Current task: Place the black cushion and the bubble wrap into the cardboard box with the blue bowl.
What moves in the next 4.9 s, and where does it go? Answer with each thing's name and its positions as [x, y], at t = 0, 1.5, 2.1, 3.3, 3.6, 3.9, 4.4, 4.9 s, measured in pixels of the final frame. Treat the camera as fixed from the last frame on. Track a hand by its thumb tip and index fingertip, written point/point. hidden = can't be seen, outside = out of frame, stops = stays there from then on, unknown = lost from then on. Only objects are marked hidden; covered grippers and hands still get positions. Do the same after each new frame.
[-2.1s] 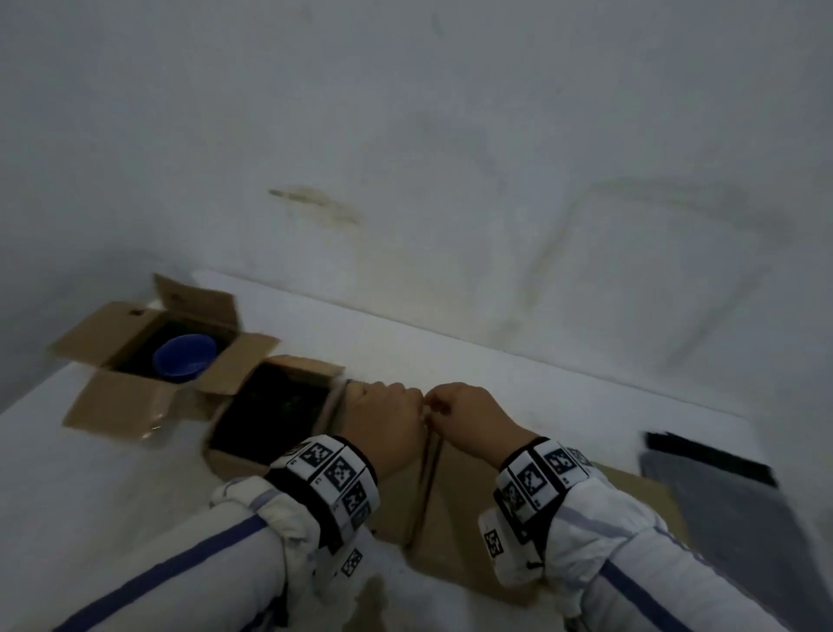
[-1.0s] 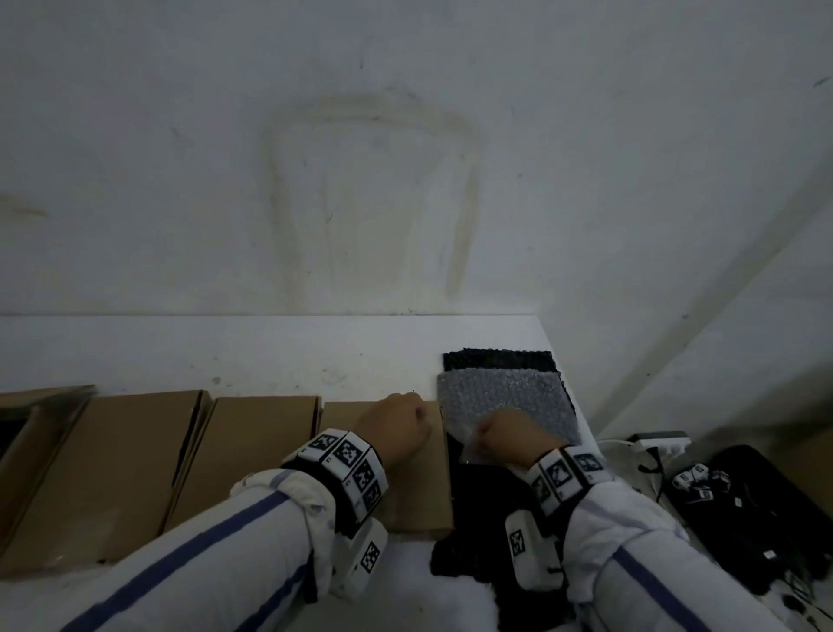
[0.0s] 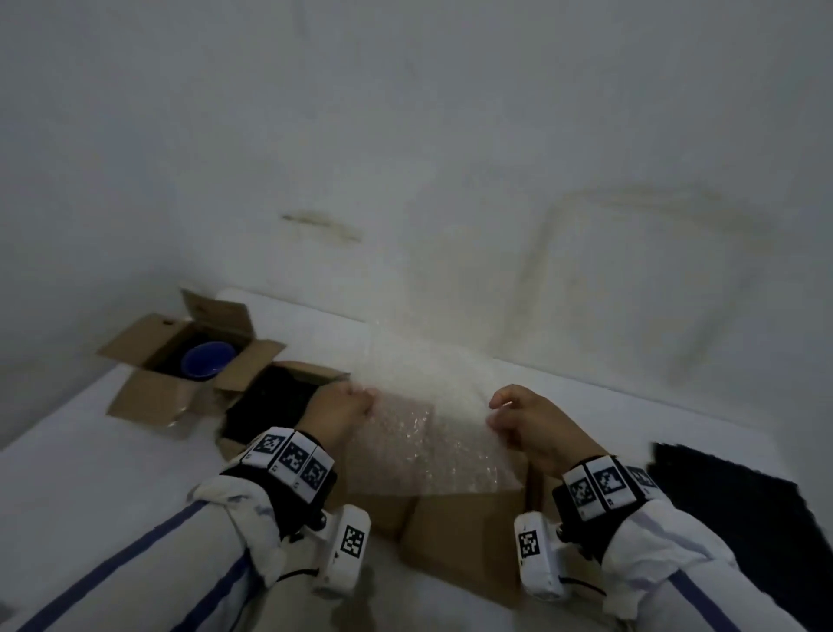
clear bubble wrap sheet: [427, 437] [264, 410] [278, 408] [294, 411] [301, 424] [309, 422] [311, 422] [278, 403]
left hand: [377, 390]/[375, 407] [241, 423]/[239, 423] [270, 427]/[272, 428] [286, 431]/[293, 395] [283, 428]/[276, 375] [284, 441]/[280, 385] [293, 446]/[281, 391] [440, 427]/[435, 420]
right hand: [491, 425]/[492, 412] [277, 423]/[313, 431] [279, 434]/[293, 408] [283, 439]/[297, 395] [289, 452]/[289, 384] [293, 403]/[295, 388] [307, 400]/[308, 404] [470, 423]/[460, 424]

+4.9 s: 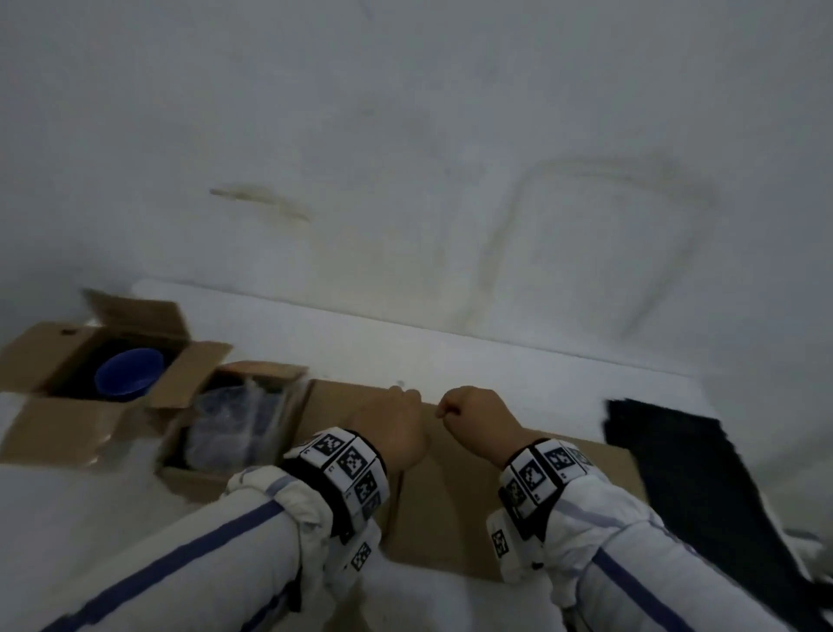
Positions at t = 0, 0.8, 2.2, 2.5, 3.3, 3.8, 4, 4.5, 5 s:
black cushion sheet: [703, 489] [725, 500] [578, 468] [461, 465] [383, 470] [423, 442] [453, 432] [415, 368] [330, 415]
left hand: [420, 420]/[413, 412] [629, 468]/[624, 464] [508, 390]/[520, 396] [381, 387]/[384, 401] [297, 414]/[305, 401] [306, 371]/[317, 357] [332, 381]/[322, 361] [371, 325]/[371, 332] [271, 341]/[253, 378]
right hand: [450, 411]/[438, 412] [659, 505]/[656, 503] [550, 413]/[563, 409] [500, 430]/[509, 413] [499, 435]/[477, 418] [527, 371]/[508, 371] [544, 342]/[538, 354] [481, 305]/[522, 280] [382, 348]/[408, 291]

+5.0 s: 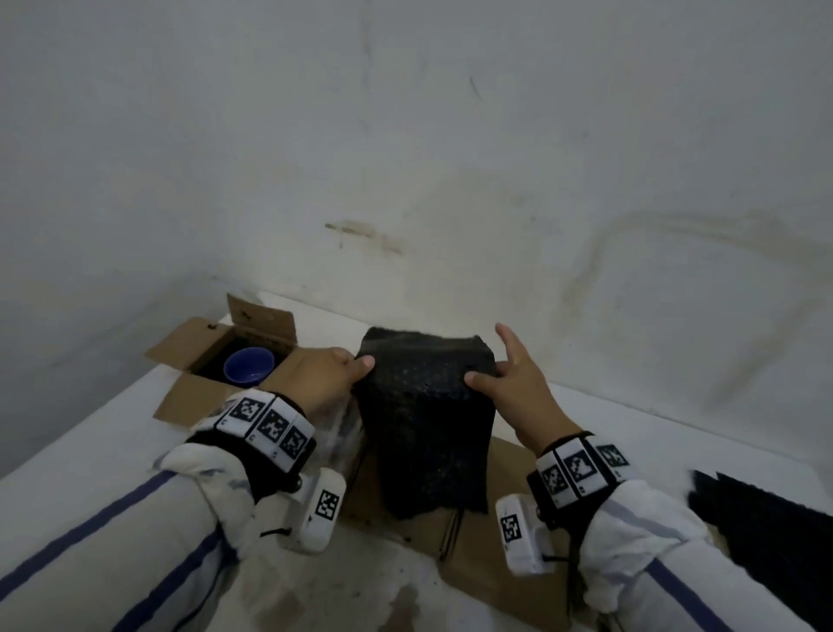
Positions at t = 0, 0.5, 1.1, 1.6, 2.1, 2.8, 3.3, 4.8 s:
black cushion sheet: [426, 417] [337, 365] [331, 399] [333, 408] [335, 413] [345, 417] [342, 421] [327, 421]
left hand: [372, 353]/[354, 382] [292, 371]/[298, 347] [290, 427]/[303, 423] [294, 428]/[303, 414] [318, 440]/[334, 403] [330, 455]/[339, 396] [329, 448]/[339, 401] [304, 438]/[315, 415]
right hand: [465, 373]/[494, 324] [372, 392]/[369, 371] [325, 430]/[338, 420] [329, 448]/[347, 416] [319, 454]/[342, 417] [346, 417]/[359, 419] [338, 429]/[358, 408] [330, 452]/[349, 415]

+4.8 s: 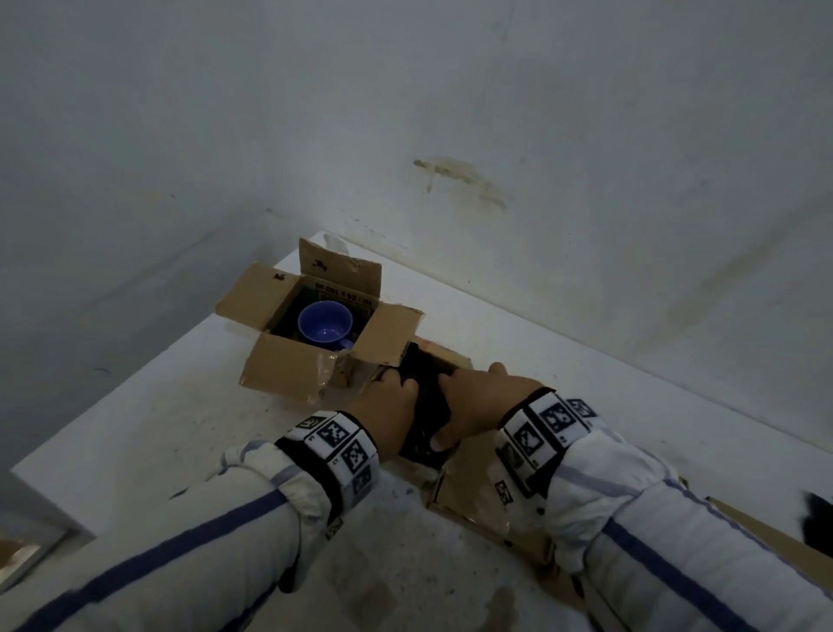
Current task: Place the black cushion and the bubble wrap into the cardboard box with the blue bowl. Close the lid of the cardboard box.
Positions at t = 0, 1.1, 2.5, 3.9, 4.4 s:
black cushion sheet: [424, 404] [425, 425] [451, 409] [437, 415] [419, 446]
small cardboard box: [419, 430] [419, 430] [439, 414] [437, 400] [421, 437]
left hand: [401, 422]/[408, 394] [411, 433]/[413, 351] [448, 401]/[459, 368] [421, 393]/[430, 371] [371, 381]/[389, 396]
right hand: [432, 443]/[445, 398] [421, 401]/[423, 386] [491, 381]/[484, 388] [457, 362]/[453, 358] [456, 417]/[442, 385]

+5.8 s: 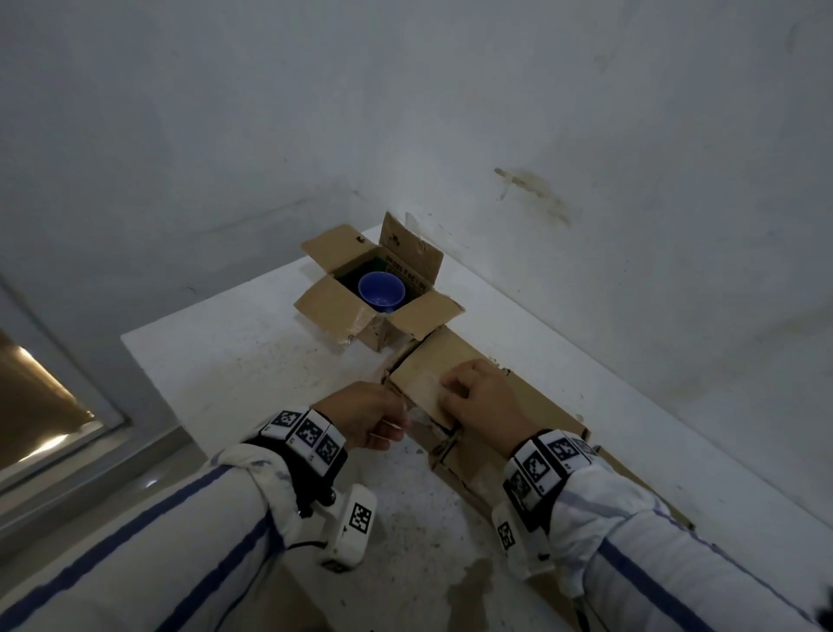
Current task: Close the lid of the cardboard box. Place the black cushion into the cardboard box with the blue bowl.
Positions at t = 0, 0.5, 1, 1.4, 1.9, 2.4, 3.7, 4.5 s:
small cardboard box: [432, 384] [430, 383] [428, 383] [430, 381] [434, 380] [437, 378] [442, 376] [413, 375]
left hand: [402, 414]/[405, 414] [392, 412]/[401, 413] [399, 428]/[404, 428] [392, 435]/[397, 430] [400, 427]/[397, 428] [399, 410]/[395, 389] [404, 407]/[396, 385] [510, 376]/[525, 359]
right hand: [445, 396]/[441, 383] [443, 387]/[443, 392] [438, 382]/[425, 374] [413, 392]/[425, 372] [400, 410]/[424, 379] [402, 405]/[424, 380] [399, 431]/[422, 410] [537, 425]/[529, 415]

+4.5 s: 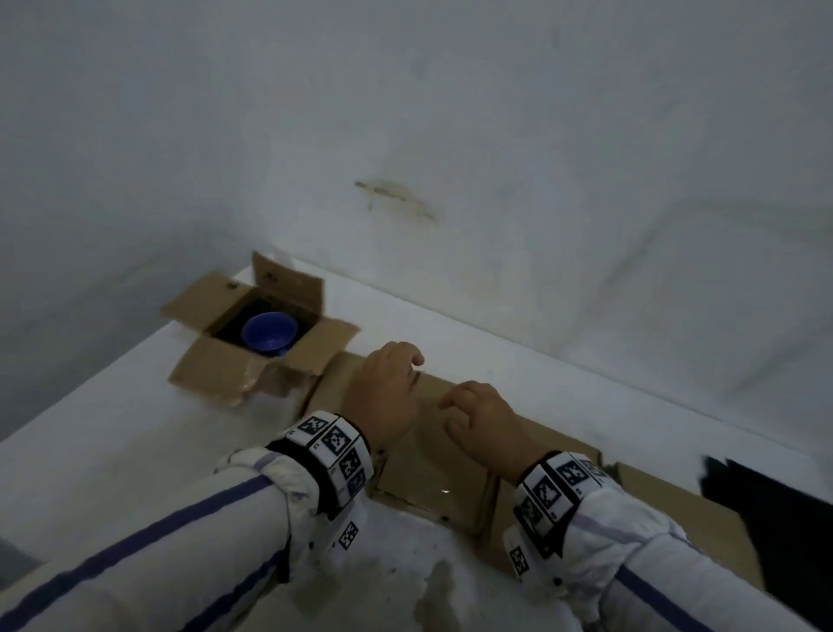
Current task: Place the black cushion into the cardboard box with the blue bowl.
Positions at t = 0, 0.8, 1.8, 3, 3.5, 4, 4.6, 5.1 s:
black cushion sheet: [778, 528] outside [757, 449] [220, 324] [222, 364] [233, 365] hidden hidden
left hand: [410, 383]/[420, 362] [726, 504]/[731, 494] [648, 408]/[644, 386] [242, 366]/[256, 362] [253, 384]/[263, 379] [259, 361]/[266, 364] [537, 365]/[544, 369] [691, 456]/[696, 456]
right hand: [448, 419]/[441, 411] [779, 562]/[771, 551] [659, 456]/[634, 392] [288, 345]/[273, 343] [286, 375]/[279, 379] [287, 372]/[281, 379] [570, 373]/[552, 372] [759, 546]/[774, 550]

